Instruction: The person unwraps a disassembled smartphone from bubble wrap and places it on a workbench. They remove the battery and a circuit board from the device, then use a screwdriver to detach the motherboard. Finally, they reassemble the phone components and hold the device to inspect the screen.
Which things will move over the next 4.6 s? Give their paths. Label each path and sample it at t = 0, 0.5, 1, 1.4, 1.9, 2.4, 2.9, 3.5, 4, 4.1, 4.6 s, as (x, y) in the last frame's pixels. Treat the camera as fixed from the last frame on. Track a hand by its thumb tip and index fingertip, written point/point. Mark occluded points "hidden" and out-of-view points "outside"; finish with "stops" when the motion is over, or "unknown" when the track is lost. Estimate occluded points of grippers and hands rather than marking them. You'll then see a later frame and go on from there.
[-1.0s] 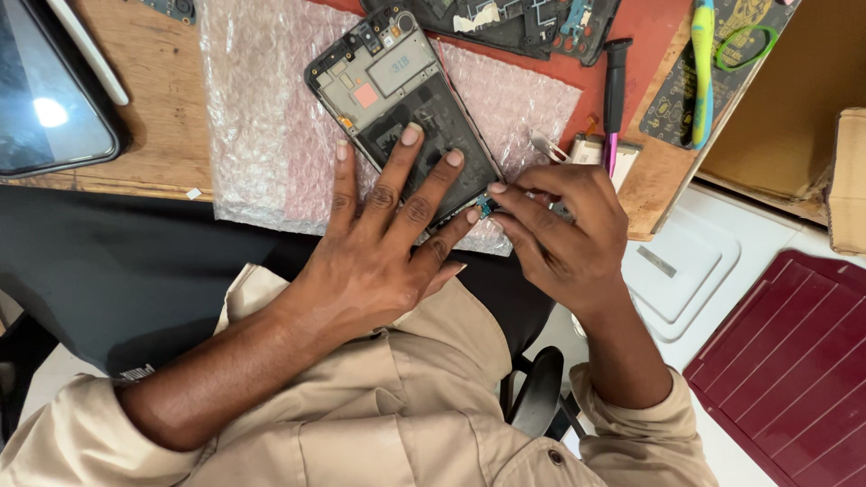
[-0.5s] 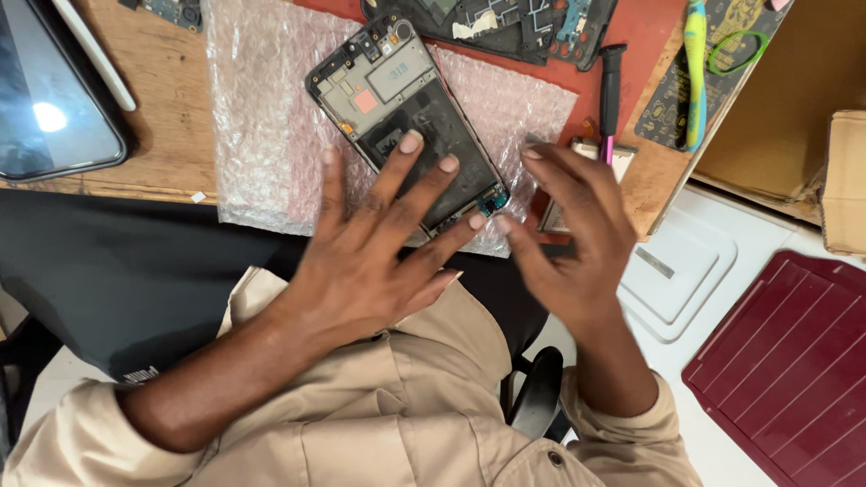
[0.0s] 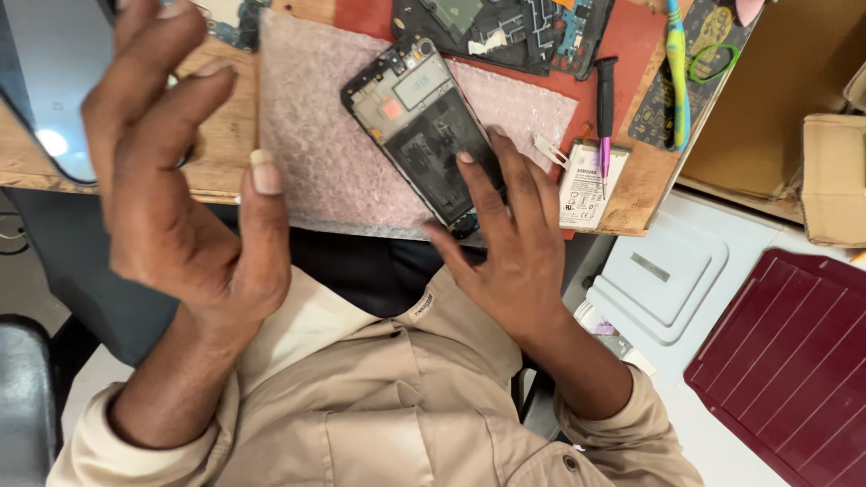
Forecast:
disassembled smartphone frame with black screen: (425, 133) (446, 150) (437, 150) (435, 153) (425, 186) (493, 199) (492, 213) (500, 235) (501, 235) (501, 233) (485, 216)
left hand: (261, 149)/(223, 75) (357, 170)/(311, 58) (392, 164)/(358, 82) (387, 165)/(352, 84) (295, 173)/(375, 69) (408, 175)/(447, 133) (409, 195)/(446, 159) (421, 223)/(450, 189) (422, 223)/(454, 193) (419, 220)/(454, 189) (377, 169)/(430, 191)
right hand: (431, 228)/(467, 156) (451, 236)/(492, 182) (441, 232)/(485, 186) (439, 233)/(484, 187) (475, 289)/(478, 207) (562, 264)/(453, 200) (553, 274)/(454, 198) (559, 283)/(466, 184) (555, 281)/(461, 184) (555, 280)/(457, 187) (567, 259)/(450, 206)

